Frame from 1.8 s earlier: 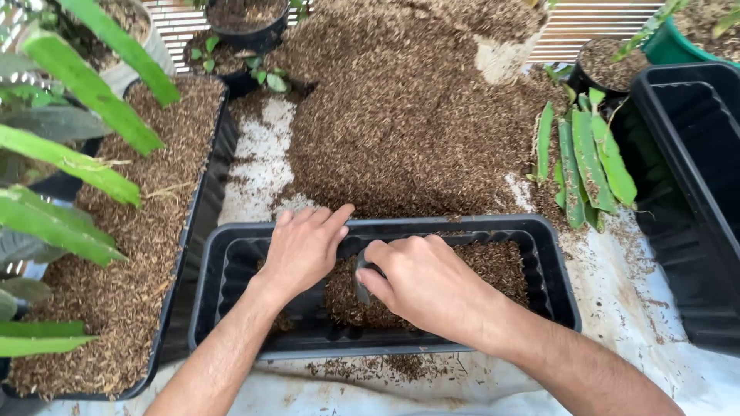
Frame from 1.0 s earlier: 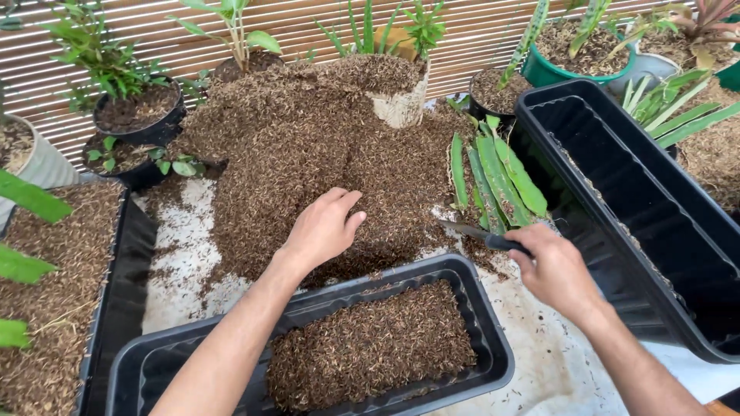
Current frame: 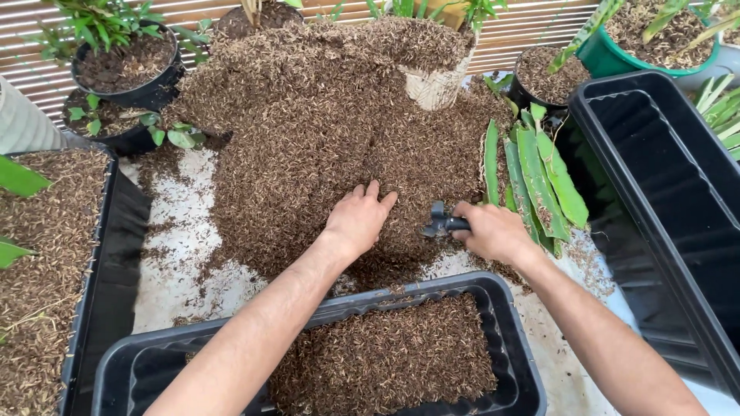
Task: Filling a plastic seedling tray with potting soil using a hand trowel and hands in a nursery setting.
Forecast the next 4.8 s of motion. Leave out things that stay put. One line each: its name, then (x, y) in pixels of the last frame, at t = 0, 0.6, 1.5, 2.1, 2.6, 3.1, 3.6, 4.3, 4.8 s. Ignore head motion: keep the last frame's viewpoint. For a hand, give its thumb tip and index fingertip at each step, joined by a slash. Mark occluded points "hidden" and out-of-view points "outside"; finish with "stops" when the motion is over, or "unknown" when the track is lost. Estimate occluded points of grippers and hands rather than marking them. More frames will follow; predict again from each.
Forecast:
black-handled metal hand trowel: (444, 222) (443, 215) (442, 292) (395, 374) (388, 374) (375, 347) (487, 222) (463, 228) (435, 203)
left hand: (372, 242)/(390, 199) (377, 234)/(391, 191) (347, 342)/(351, 266) outside/(312, 377) outside/(305, 386) (286, 410)/(299, 363) (329, 287)/(331, 249) (380, 221)/(382, 187) (383, 209)/(390, 177)
right hand: (459, 241)/(458, 229) (446, 230)/(452, 228) (450, 308)/(455, 288) (411, 389)/(405, 360) (410, 386)/(399, 362) (415, 359)/(402, 335) (518, 258)/(528, 232) (471, 249)/(478, 240) (431, 216)/(433, 215)

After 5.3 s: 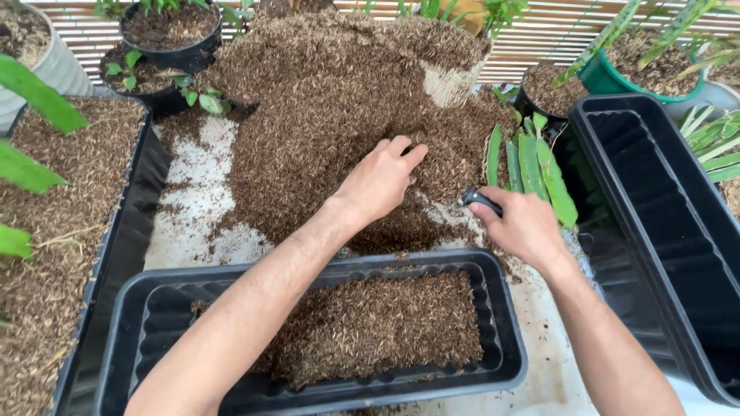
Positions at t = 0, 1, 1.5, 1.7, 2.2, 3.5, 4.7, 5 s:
black-handled metal hand trowel: (472, 198) (379, 330) (365, 357) (381, 355) (520, 187) (485, 157) (458, 186) (467, 185)
left hand: (403, 175)/(423, 148) (294, 326)/(312, 300) (293, 314)/(314, 290) (292, 304)/(313, 277) (362, 219)/(368, 215) (413, 197)/(408, 164) (403, 194)/(410, 160) (406, 186)/(413, 154)
right hand: (474, 208)/(470, 201) (394, 332)/(410, 343) (395, 357)/(398, 361) (410, 357)/(440, 365) (543, 213)/(562, 219) (507, 175)/(509, 171) (452, 195)/(455, 187) (465, 190)/(464, 184)

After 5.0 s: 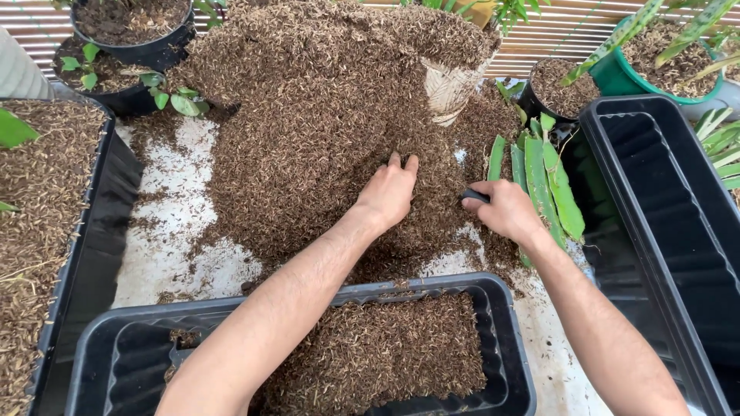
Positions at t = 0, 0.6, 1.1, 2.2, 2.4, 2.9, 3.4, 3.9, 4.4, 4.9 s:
black-handled metal hand trowel: (469, 195) (477, 242) (376, 349) (324, 316) (414, 228) (498, 154) (464, 163) (449, 187) (451, 192) (479, 206)
left hand: (404, 197)/(411, 162) (377, 247)/(386, 195) outside/(248, 355) (214, 389)/(222, 350) (267, 336)/(269, 295) (374, 221)/(375, 200) (386, 219)/(391, 188) (384, 217)/(389, 174) (380, 194)/(399, 162) (397, 197)/(407, 157)
right hand: (467, 202)/(466, 194) (471, 255)/(479, 226) (371, 368)/(370, 326) (373, 337)/(367, 303) (460, 273)/(463, 237) (517, 183)/(523, 179) (477, 187)/(480, 173) (454, 204)/(452, 192) (456, 201)/(451, 193) (486, 218)/(480, 206)

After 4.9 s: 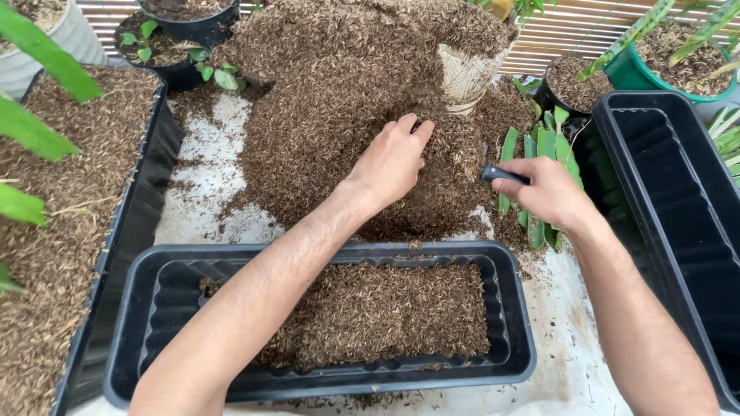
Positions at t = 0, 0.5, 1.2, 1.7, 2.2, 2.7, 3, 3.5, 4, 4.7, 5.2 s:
black-handled metal hand trowel: (490, 173) (400, 259) (322, 261) (372, 211) (533, 226) (484, 214) (453, 188) (478, 178) (430, 232) (325, 306) (300, 265)
left hand: (415, 164)/(426, 127) (301, 283)/(295, 232) (246, 314)/(243, 274) (254, 275)/(255, 242) (362, 197)/(360, 172) (387, 197)/(400, 172) (387, 179)/(407, 158) (403, 178)/(417, 147) (328, 253)/(343, 193) (218, 365)/(219, 312) (217, 298)/(223, 272)
right hand: (496, 184)/(491, 175) (411, 272)/(401, 247) (360, 272)/(347, 250) (413, 234)/(409, 203) (561, 242)/(571, 233) (498, 230)/(496, 220) (454, 195)/(451, 190) (484, 189)/(479, 182) (435, 243)/(438, 217) (335, 322)/(329, 292) (340, 288)/(333, 261)

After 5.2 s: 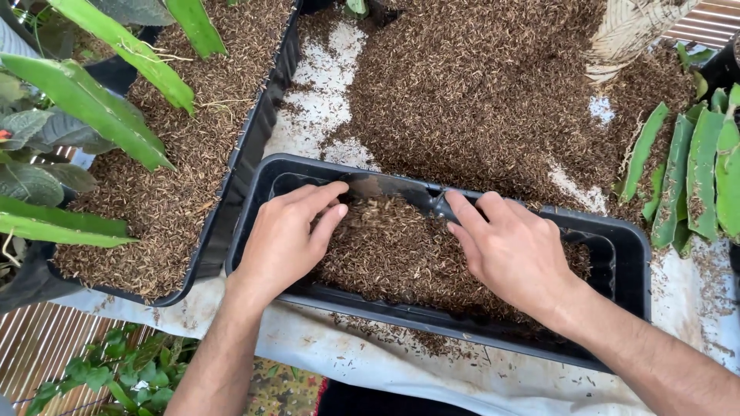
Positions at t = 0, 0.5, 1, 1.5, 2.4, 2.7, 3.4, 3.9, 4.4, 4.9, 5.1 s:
black-handled metal hand trowel: (419, 196) (539, 225) (498, 247) (520, 276) (526, 304) (513, 297) (545, 233) (508, 233) (516, 242) (522, 263) (496, 272)
black rectangular plastic seedling tray: (437, 263) (437, 259) (487, 272) (485, 273) (489, 273) (486, 276) (485, 275) (488, 273) stops
left hand: (342, 207)/(347, 185) (317, 183)/(318, 150) (356, 181)/(349, 181) (360, 186)/(353, 175) stops
right hand: (456, 227)/(453, 199) (581, 257)/(583, 216) (534, 265)/(533, 239) (556, 298)/(555, 267) (565, 326)/(558, 283) (550, 318)/(543, 280) (587, 258)/(587, 223) (543, 255)/(541, 218) (554, 266)/(552, 229) (563, 286)/(559, 249) (534, 293)/(527, 257)

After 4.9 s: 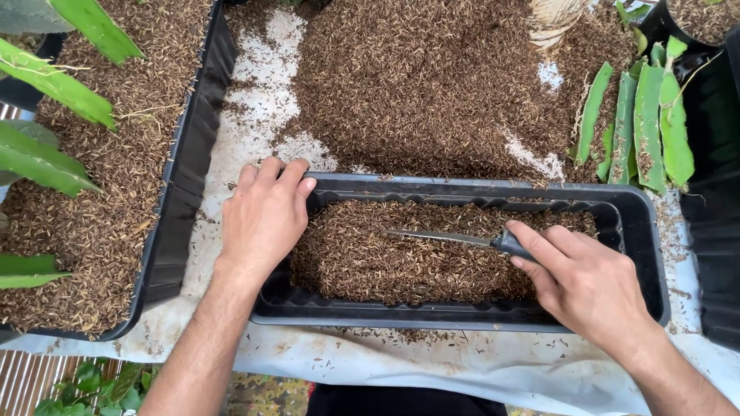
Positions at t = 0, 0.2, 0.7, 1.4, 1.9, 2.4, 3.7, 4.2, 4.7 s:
black-handled metal hand trowel: (480, 240) (456, 253) (440, 271) (455, 272) (513, 252) (532, 252) (562, 268) (595, 280) (530, 267)
right hand: (521, 259)/(513, 222) (495, 269)/(484, 234) (487, 286)/(469, 251) (492, 291)/(479, 252) (547, 277)/(540, 232) (567, 284)/(566, 237) (645, 254)/(643, 245) outside (607, 265)/(607, 270)

